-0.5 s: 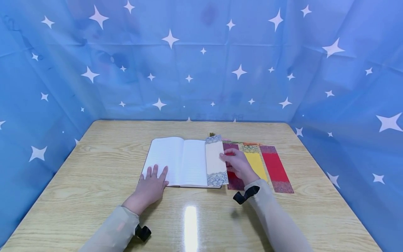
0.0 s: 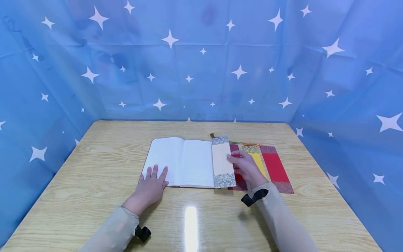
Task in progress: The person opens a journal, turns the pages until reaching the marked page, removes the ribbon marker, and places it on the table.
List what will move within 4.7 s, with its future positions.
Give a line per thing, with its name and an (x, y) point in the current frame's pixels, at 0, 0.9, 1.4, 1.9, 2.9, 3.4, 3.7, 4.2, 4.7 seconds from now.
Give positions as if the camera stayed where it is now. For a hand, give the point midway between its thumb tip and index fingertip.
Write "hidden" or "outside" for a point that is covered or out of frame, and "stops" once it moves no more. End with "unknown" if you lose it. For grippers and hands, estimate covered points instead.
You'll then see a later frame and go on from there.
cream fabric bookmark with patterned ends: (223, 162) (240, 161) (250, 162) (261, 163) (282, 165) (288, 166) (291, 168) (296, 169) (296, 171)
right hand: (233, 155) (251, 155) (261, 157) (272, 158) (291, 159) (297, 160) unknown

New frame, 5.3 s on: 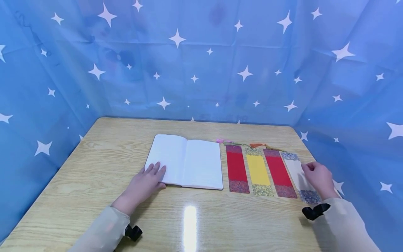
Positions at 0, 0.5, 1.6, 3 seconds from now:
brown journal with white pages: (184, 162) (185, 161) (193, 160) hidden
left hand: (170, 177) (165, 172) (169, 158) unknown
right hand: (309, 167) (301, 164) (272, 160) unknown

